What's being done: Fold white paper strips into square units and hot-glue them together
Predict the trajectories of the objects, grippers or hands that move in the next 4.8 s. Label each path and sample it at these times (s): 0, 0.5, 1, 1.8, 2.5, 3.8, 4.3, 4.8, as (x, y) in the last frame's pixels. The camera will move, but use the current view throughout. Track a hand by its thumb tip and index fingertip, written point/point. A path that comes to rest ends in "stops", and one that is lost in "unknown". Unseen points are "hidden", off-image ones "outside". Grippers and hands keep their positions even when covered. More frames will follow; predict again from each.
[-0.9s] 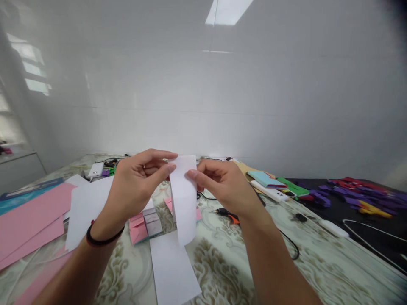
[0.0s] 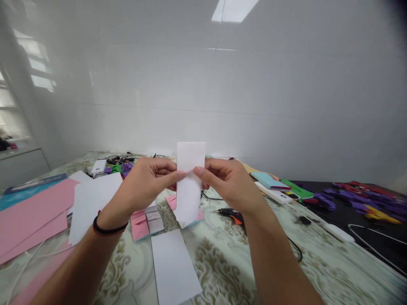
folded white paper strip: (189, 183) (189, 182) (187, 171) (190, 170) (192, 226) (177, 247) (186, 247) (181, 240)
left hand: (189, 173)/(182, 184) (188, 172)/(182, 186) (187, 166)/(182, 176) (190, 173)/(185, 183) (193, 207)/(187, 224) (173, 221)/(168, 229) (180, 249)/(188, 253) (185, 237)/(179, 249)
right hand: (191, 168)/(204, 185) (189, 172)/(204, 186) (188, 174)/(198, 188) (193, 164)/(199, 177) (192, 204)/(199, 218) (182, 248)/(197, 263) (187, 244)/(198, 258) (185, 238)/(192, 252)

